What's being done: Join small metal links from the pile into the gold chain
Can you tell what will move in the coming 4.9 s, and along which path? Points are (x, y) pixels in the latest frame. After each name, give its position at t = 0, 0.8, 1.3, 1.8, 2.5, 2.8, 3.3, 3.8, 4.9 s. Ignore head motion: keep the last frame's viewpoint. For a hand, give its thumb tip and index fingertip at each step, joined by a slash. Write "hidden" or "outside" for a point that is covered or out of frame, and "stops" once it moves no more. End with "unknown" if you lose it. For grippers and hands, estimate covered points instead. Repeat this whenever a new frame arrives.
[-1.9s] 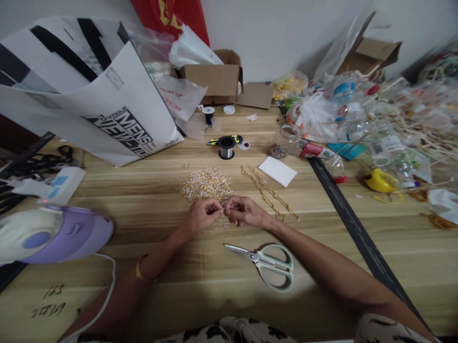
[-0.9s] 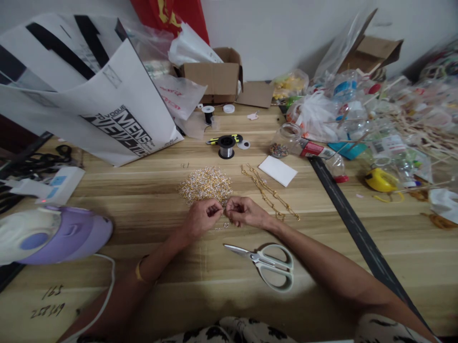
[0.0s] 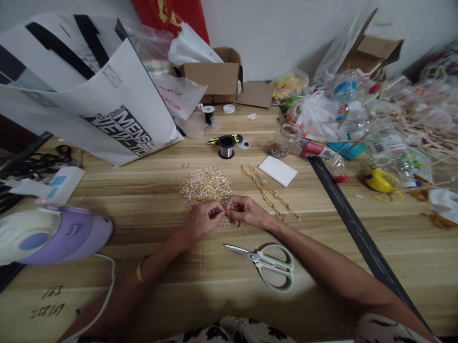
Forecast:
left hand: (221, 212)/(221, 216) (223, 213)/(226, 215) (222, 213)/(225, 215) (222, 215)/(224, 217) (223, 220)/(227, 221) (224, 221)/(226, 222) (221, 222)/(227, 223) (221, 224)/(224, 225) (219, 218)/(225, 218)

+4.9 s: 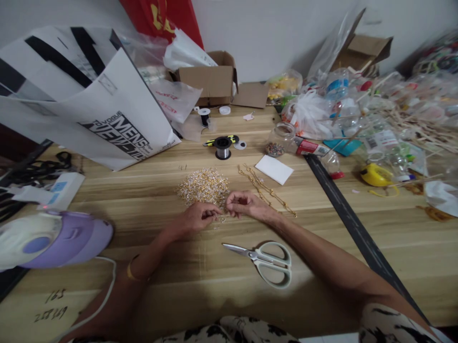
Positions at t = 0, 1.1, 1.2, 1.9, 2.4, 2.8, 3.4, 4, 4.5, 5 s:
short gold chain piece: (225, 212) (224, 214) (224, 214) (222, 213) (222, 211) (222, 212) (222, 211) (223, 213) (222, 216) (218, 223)
left hand: (216, 218)/(223, 217) (222, 218)/(220, 221) (222, 217)/(220, 220) (223, 213)/(218, 217) (222, 212)/(219, 214) (220, 214)/(218, 210) (217, 208)/(219, 207) (222, 214)/(221, 216) (219, 215)/(219, 216) (218, 221)/(216, 222)
right hand: (227, 208)/(229, 210) (226, 210)/(226, 211) (225, 209)/(226, 211) (224, 212)/(226, 214) (225, 212)/(227, 214) (225, 211)/(227, 213) (225, 210)/(227, 213) (224, 212)/(226, 215) (226, 217)/(225, 221) (223, 230)/(221, 228)

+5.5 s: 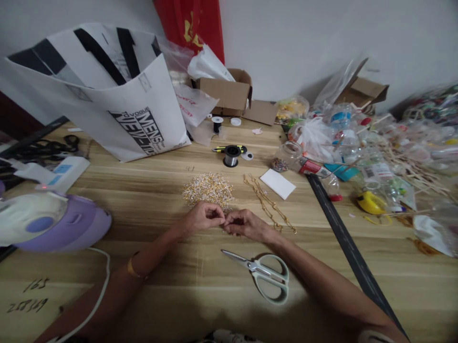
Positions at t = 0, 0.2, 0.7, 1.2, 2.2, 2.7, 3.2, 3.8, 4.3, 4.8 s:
short gold chain piece: (223, 225) (223, 223) (227, 226) (227, 219) (226, 217) (225, 216) (226, 217) (225, 215) (226, 220) (226, 220)
left hand: (225, 223)/(223, 222) (224, 220)/(222, 220) (228, 226)/(227, 228) (227, 218)/(226, 221) (226, 218)/(232, 206) (222, 218)/(233, 204) (224, 219)/(233, 205) (223, 214)/(227, 208) (227, 219)/(225, 220) (226, 219)/(224, 221)
right hand: (225, 229)/(227, 231) (226, 230)/(227, 233) (229, 231)/(224, 223) (226, 223)/(226, 217) (225, 219)/(227, 218) (225, 220)/(227, 220) (225, 219)/(227, 221) (229, 215)/(231, 217) (226, 218)/(228, 220) (226, 219)/(228, 221)

